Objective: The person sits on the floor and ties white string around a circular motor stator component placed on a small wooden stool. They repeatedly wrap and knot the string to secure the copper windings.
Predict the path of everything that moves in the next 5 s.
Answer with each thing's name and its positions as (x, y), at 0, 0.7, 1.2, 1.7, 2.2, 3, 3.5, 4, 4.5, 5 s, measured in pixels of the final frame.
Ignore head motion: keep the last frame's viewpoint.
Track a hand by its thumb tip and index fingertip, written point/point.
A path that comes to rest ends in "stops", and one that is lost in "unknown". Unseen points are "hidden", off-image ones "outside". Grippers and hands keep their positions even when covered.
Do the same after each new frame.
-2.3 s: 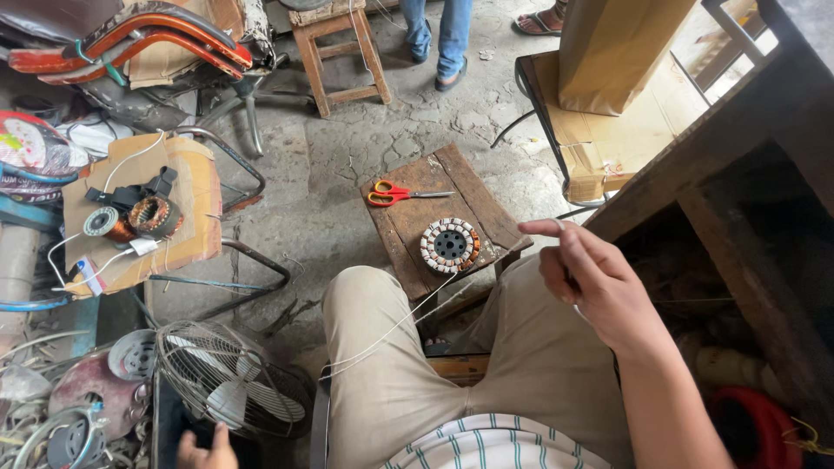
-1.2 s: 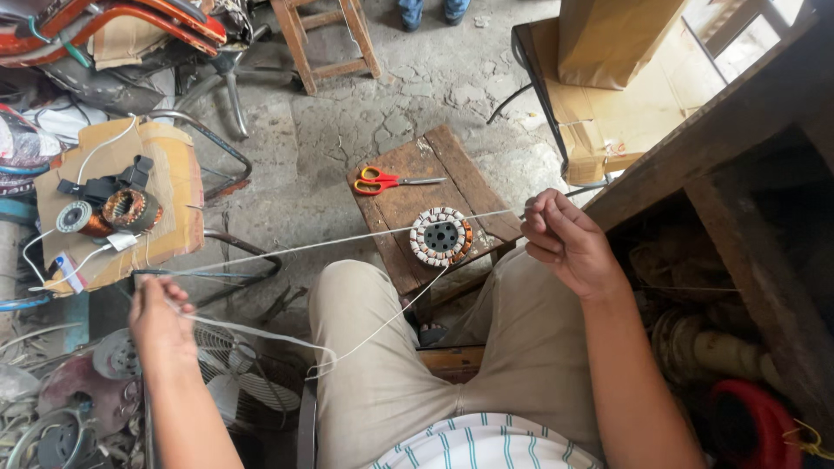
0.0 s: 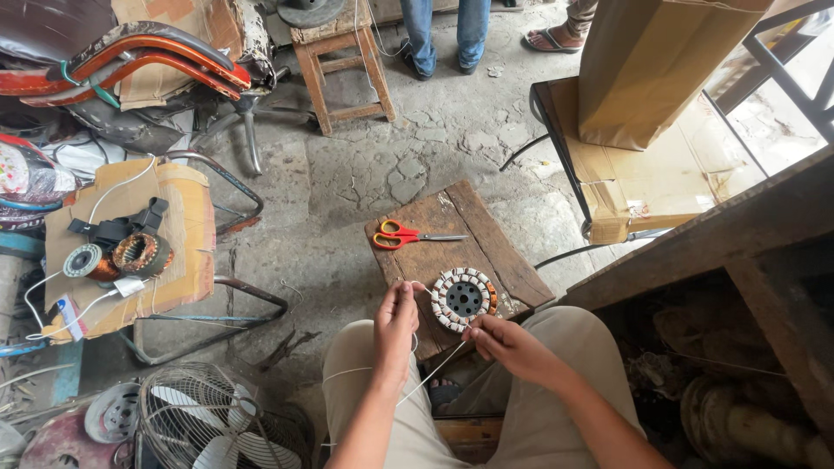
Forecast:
white string: (430, 375) (424, 298) (381, 360) (435, 360) (446, 341) (445, 341) (443, 343) (445, 344) (442, 344) (452, 330)
left hand: (406, 287)/(423, 292) (373, 287)/(388, 297) (461, 319)/(453, 323) (429, 301)/(439, 325) (440, 308)/(443, 331) (450, 312)/(449, 328) (439, 307)/(444, 323) (441, 309)/(448, 325) (448, 315)/(451, 324) (452, 322)/(462, 330)
right hand: (474, 331)/(465, 341) (474, 313)/(471, 316) (469, 320)/(471, 314) (482, 320)/(470, 313) (474, 308)/(466, 309) (471, 318)/(466, 305) (468, 323)/(470, 318) (468, 322)/(468, 313) (465, 327)/(468, 320) (465, 336)/(466, 324)

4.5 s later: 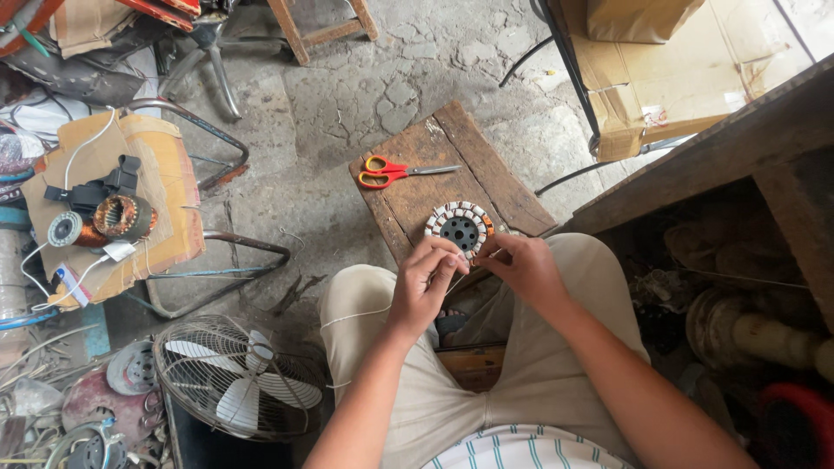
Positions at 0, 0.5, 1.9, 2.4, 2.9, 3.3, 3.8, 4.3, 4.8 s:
white string: (455, 283) (466, 266) (461, 265) (466, 261) (481, 258) (482, 253) (481, 254) (471, 247) (473, 267)
left hand: (456, 256)/(462, 264) (463, 261)/(475, 267) (445, 252)/(462, 259) (451, 251)/(458, 261) (461, 262)/(462, 264) (464, 265)/(460, 266) (464, 263)/(462, 264) (457, 252)/(458, 253) (467, 256)/(473, 245)
right hand: (481, 261)/(483, 253) (481, 270)/(481, 258) (478, 259)/(479, 248) (486, 257)/(489, 248) (492, 257)/(480, 246) (488, 251)/(475, 242) (487, 253)/(476, 246) (484, 256)/(491, 234) (480, 268)/(478, 277)

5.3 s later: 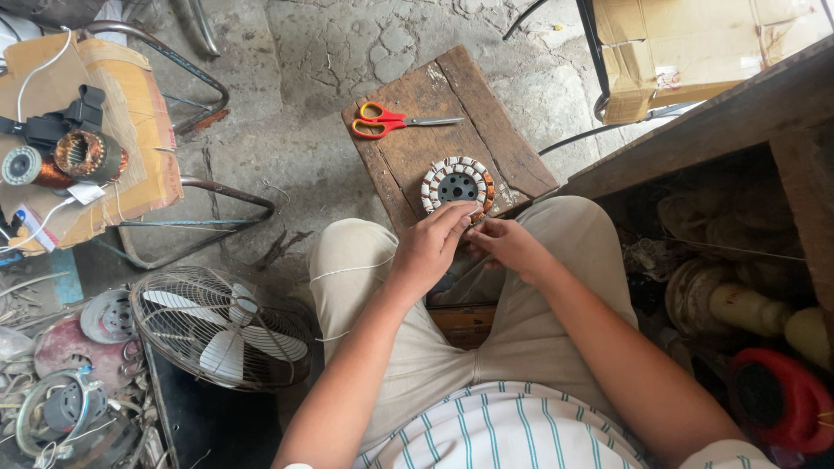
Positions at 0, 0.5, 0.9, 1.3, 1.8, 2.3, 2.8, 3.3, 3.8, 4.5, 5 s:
white string: (469, 224) (475, 227) (522, 256) (550, 241) (528, 275) (500, 228) (486, 239) (479, 234) (476, 240) (459, 258) (464, 269)
left hand: (467, 217)/(475, 204) (472, 215)/(475, 208) (474, 225)/(467, 224) (489, 249)/(484, 254) (467, 257)/(470, 250) (472, 257)/(471, 248) (475, 258)/(477, 249) (472, 261)/(468, 253) (469, 271)/(474, 269) (413, 319)/(452, 301) (411, 367)/(465, 346)
right hand: (472, 235)/(471, 243) (518, 252)/(532, 254) (626, 339)/(634, 336) (696, 362)/(697, 357) (690, 304)/(675, 274) (501, 260)/(491, 253) (476, 236)/(483, 234) (480, 232)/(488, 228) (487, 234)/(492, 226) (480, 224)/(489, 221) (479, 222)/(488, 222)

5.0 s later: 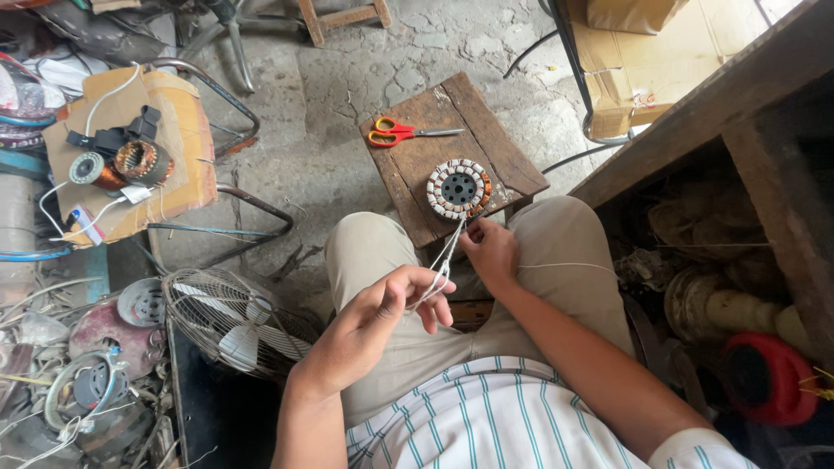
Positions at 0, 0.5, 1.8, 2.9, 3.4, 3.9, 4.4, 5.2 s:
white string: (447, 258) (421, 268) (446, 281) (465, 272) (491, 275) (493, 241) (489, 247) (476, 237)
left hand: (397, 291)/(444, 292) (361, 303)/(392, 313) (437, 453)/(444, 363) outside/(483, 348) outside/(585, 404) (566, 365)/(559, 300) (567, 383)/(560, 316) (520, 327)/(523, 291)
right hand: (462, 233)/(470, 234) (470, 273)/(474, 269) (461, 226)/(473, 229) (461, 233)/(470, 231) (459, 230)/(460, 237) (468, 289)/(476, 281) (463, 229)/(477, 222) (483, 239)/(485, 230)

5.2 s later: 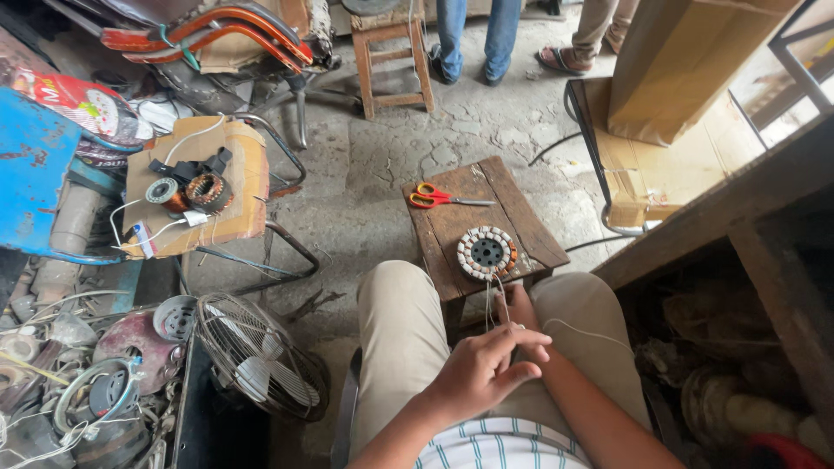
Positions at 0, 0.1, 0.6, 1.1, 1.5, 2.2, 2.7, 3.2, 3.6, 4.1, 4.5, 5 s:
white string: (496, 297) (502, 295) (501, 293) (499, 287) (497, 293) (493, 290) (492, 292) (492, 293) (483, 286) (484, 288) (490, 281) (486, 292)
left hand: (540, 369)/(543, 340) (525, 351)/(531, 336) (513, 328)/(520, 327) (504, 322)/(507, 317) (484, 307)/(491, 307) (477, 309)/(486, 311) (478, 311)/(487, 313) (475, 309)/(485, 313) (468, 309)/(476, 297) (450, 298)/(470, 259) (486, 266)/(509, 240) (475, 272)/(493, 250)
right hand: (498, 305)/(501, 298) (498, 302)/(508, 293) (495, 297)/(491, 303) (504, 307)/(507, 301) (497, 314)/(498, 307) (495, 306)/(498, 307) (495, 298)/(499, 302) (509, 284)/(499, 303) (503, 291)/(493, 300) (505, 295)/(504, 307) (506, 300)/(504, 307) (517, 274)/(504, 289)

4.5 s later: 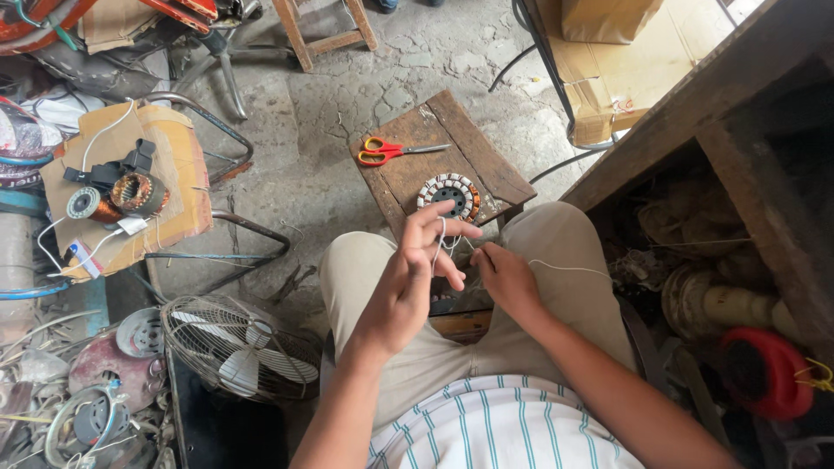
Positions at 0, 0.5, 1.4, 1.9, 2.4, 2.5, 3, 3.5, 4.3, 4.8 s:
white string: (450, 244) (449, 256) (462, 236) (460, 262) (473, 297) (491, 296) (473, 274) (470, 242) (464, 283) (469, 273)
left hand: (417, 252)/(452, 204) (410, 257)/(437, 218) (468, 220)/(463, 201) (455, 211)/(442, 197) (445, 217)/(464, 219) (442, 223)/(466, 224) (441, 227)/(469, 226) (444, 224)/(475, 225) (449, 223)/(474, 223) (441, 221)/(467, 226)
right hand: (478, 253)/(478, 259) (486, 221)/(475, 240) (456, 249)/(461, 255) (466, 292)/(473, 306) outside outside/(539, 465) (473, 241)/(482, 228) (476, 244)/(475, 245) (466, 332)/(474, 327) (473, 364)/(487, 362)

